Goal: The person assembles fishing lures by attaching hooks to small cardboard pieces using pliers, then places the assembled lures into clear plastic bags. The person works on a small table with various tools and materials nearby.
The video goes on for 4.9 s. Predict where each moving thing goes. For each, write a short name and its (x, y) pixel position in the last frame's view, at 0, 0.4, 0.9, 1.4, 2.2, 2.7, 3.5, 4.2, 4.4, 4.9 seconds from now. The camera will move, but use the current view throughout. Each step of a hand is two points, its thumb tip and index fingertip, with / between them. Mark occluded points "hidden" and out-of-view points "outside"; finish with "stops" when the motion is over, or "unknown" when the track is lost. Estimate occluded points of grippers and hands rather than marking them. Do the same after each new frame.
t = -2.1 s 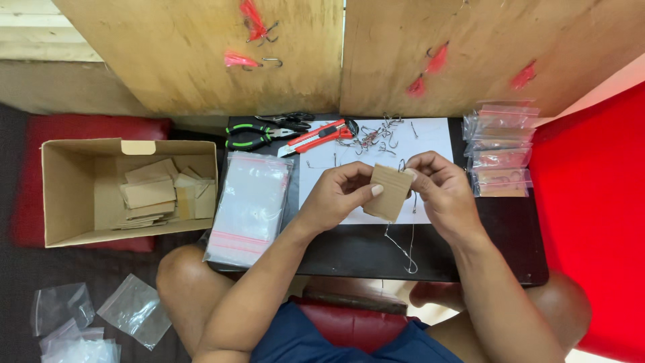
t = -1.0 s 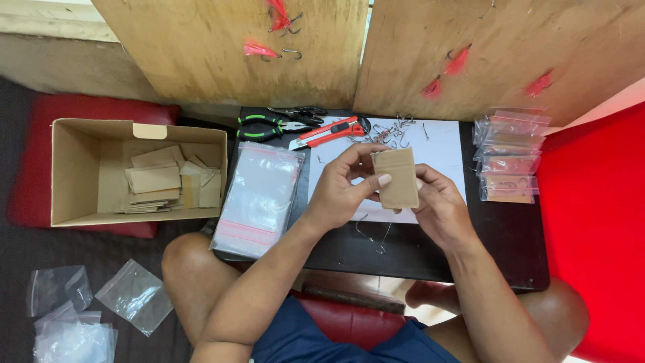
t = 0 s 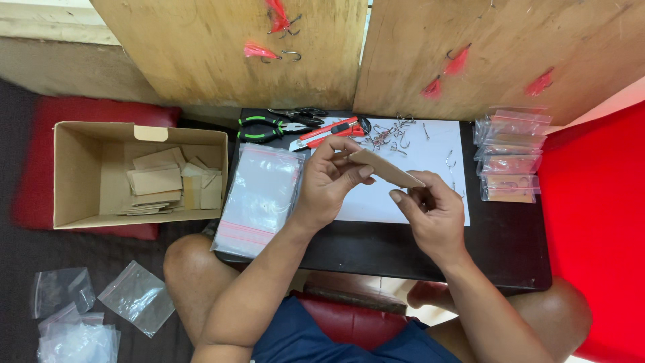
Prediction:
small cardboard card: (387, 169) (375, 203) (362, 208) (369, 211) (387, 217) (397, 201) (382, 180) (382, 181) (387, 190) (380, 198)
metal fishing hook: hidden (401, 198) (380, 201) (386, 202) (395, 204) (397, 188) (379, 164) hidden hidden hidden
left hand: (369, 169)/(361, 151) (328, 179)/(364, 156) (366, 200)/(369, 193) (375, 212)/(373, 199) (388, 213)/(379, 201) (392, 194)/(380, 188) (388, 175)/(383, 161) (383, 185)/(381, 173) (364, 197)/(384, 187) (379, 201)/(388, 190)
right hand: (394, 193)/(400, 182) (420, 190)/(405, 190) (398, 199)/(388, 192) (412, 192)/(405, 193) (418, 196)/(419, 189) (401, 196)/(399, 196) (383, 190)/(380, 195) (395, 187)/(394, 182) (420, 175)/(408, 178) (411, 181)/(406, 178)

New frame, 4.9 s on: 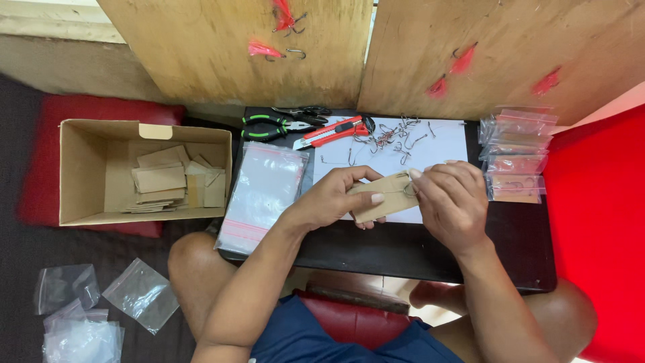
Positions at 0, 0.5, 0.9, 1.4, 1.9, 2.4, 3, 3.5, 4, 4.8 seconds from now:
small cardboard card: (384, 197) (389, 200) (389, 201) (380, 194) (386, 201) (381, 198) (372, 192) (364, 182) (379, 196) (397, 211)
metal fishing hook: (409, 188) (408, 186) (408, 187) (405, 184) (406, 189) (404, 187) (397, 208) (392, 192) (400, 185) (407, 192)
left hand: (383, 199)/(392, 188) (387, 205)/(392, 191) (385, 204)/(393, 192) (376, 195)/(383, 183) (383, 204)/(387, 192) (378, 201)/(381, 191) (369, 195)/(378, 178) (358, 186)/(367, 166) (379, 199)/(385, 186) (397, 213)/(398, 202)
right hand: (416, 180)/(411, 176) (416, 178)/(417, 180) (415, 179)/(416, 180) (419, 182)/(417, 184) (421, 180)/(419, 187) (419, 183)/(418, 186) (414, 209)/(409, 216) (406, 191)/(406, 196) (410, 186)/(411, 186) (420, 190)/(426, 202)

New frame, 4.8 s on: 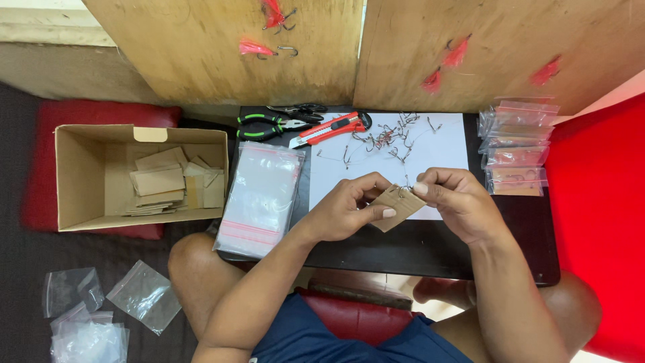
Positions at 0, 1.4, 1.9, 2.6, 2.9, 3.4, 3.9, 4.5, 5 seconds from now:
small cardboard card: (395, 208) (388, 183) (392, 185) (363, 175) (357, 167) (356, 164) (369, 188) (385, 171) (370, 167)
bunch of fishing hooks on a line: (390, 135) (390, 135) (390, 135) (390, 135) (390, 135) (391, 148) (411, 165) (408, 171) (409, 172)
left hand: (395, 210)/(396, 199) (390, 183)/(380, 172) (393, 186)/(393, 179) (360, 154)/(362, 148) (350, 144)/(352, 132) (340, 145)/(344, 137) (348, 197)/(361, 141) (368, 172)/(377, 171) (367, 165)/(365, 165)
right hand: (419, 186)/(425, 198) (397, 180)/(396, 182) (405, 178)/(407, 190) (380, 190)/(378, 173) (393, 181)/(380, 171) (378, 196)/(381, 186) (403, 192)/(399, 197) (402, 175)/(402, 168) (385, 179)/(377, 165)

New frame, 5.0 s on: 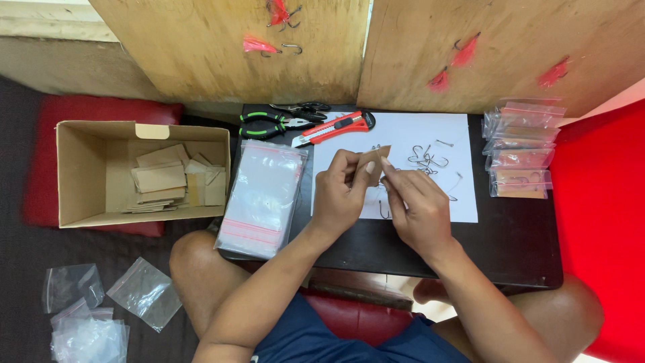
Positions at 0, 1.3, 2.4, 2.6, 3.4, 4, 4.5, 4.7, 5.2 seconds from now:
small cardboard card: (373, 165) (341, 143) (282, 123) (255, 118) (336, 144) (355, 154) (355, 155) (354, 154) (358, 158)
bunch of fishing hooks on a line: (421, 163) (421, 163) (421, 163) (408, 177) (409, 159) stops
left hand: (370, 164)/(368, 164) (334, 138)/(325, 135) (273, 121)/(263, 118) (243, 117)/(233, 112) (329, 139)/(321, 134) (350, 150)/(343, 146) (348, 147)/(343, 141) (344, 148)/(342, 144) (349, 151)/(343, 153)
right hand: (388, 178)/(380, 164) (458, 202)/(448, 197) (430, 212)/(427, 164) (412, 196)/(412, 176) (400, 172)/(408, 154) (368, 195)/(370, 186) (384, 186)/(385, 190) (380, 187)/(385, 194) (392, 186)/(393, 193)

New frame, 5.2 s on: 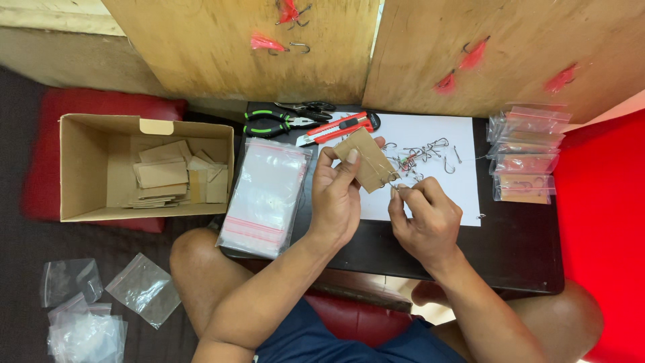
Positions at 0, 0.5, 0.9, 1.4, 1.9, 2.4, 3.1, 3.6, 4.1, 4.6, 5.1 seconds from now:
small cardboard card: (366, 159) (372, 159) (370, 163) (380, 161) (377, 203) (383, 204) (389, 202) (388, 199) (394, 206) stops
metal fishing hook: (390, 185) (395, 179) (397, 176) (407, 174) (399, 202) (406, 197) (410, 192) (410, 195) (411, 188) (406, 185) (403, 188)
left hand: (356, 152)/(350, 154) (360, 155)/(348, 162) (357, 157)/(345, 162) (364, 158)/(355, 157) (382, 204)/(386, 200) (389, 204)/(387, 202) (396, 198)/(392, 197) (393, 198)/(391, 194) (398, 202)/(406, 198) (400, 198)/(403, 194) (403, 203)/(404, 194)
right hand: (398, 188)/(399, 196) (397, 185)/(397, 194) (397, 188)/(397, 184) (407, 183)/(407, 182) (411, 211)/(402, 210) (423, 202)/(418, 196) (427, 193)/(422, 193) (424, 195)/(422, 194) (425, 183)/(425, 187) (419, 182)/(417, 183) (421, 184)/(416, 186)

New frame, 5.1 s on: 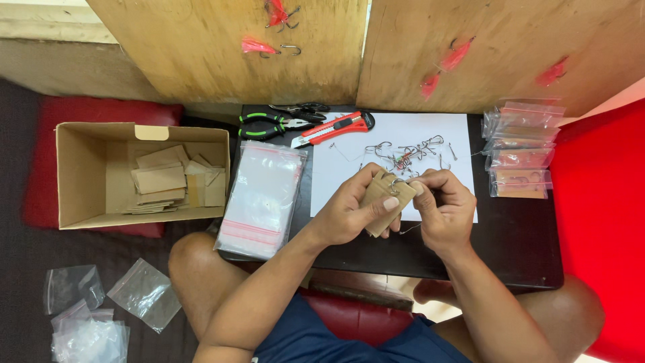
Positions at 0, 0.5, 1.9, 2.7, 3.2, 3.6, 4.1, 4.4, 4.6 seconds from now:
small cardboard card: (387, 203) (385, 202) (389, 187) (358, 170) (354, 166) (354, 169) (355, 170) (342, 161) (342, 160)
metal fishing hook: (398, 186) (396, 181) (386, 167) (350, 150) (340, 146) (339, 148) (341, 150) (329, 145) (329, 145)
left hand: (397, 201)/(399, 192) (389, 192)/(391, 189) (389, 181)/(386, 173) (363, 157)/(366, 156) (356, 151)/(360, 140) (353, 155)/(361, 146) (353, 155)/(358, 146) (343, 149)/(343, 139) (344, 149)/(342, 137)
right hand: (416, 181)/(411, 184) (407, 186)/(406, 188) (399, 183)/(404, 190) (387, 189)/(388, 162) (381, 188)/(374, 187) (391, 180)/(384, 178) (371, 192)/(365, 205) (361, 206)/(354, 202) (357, 210)/(354, 206)

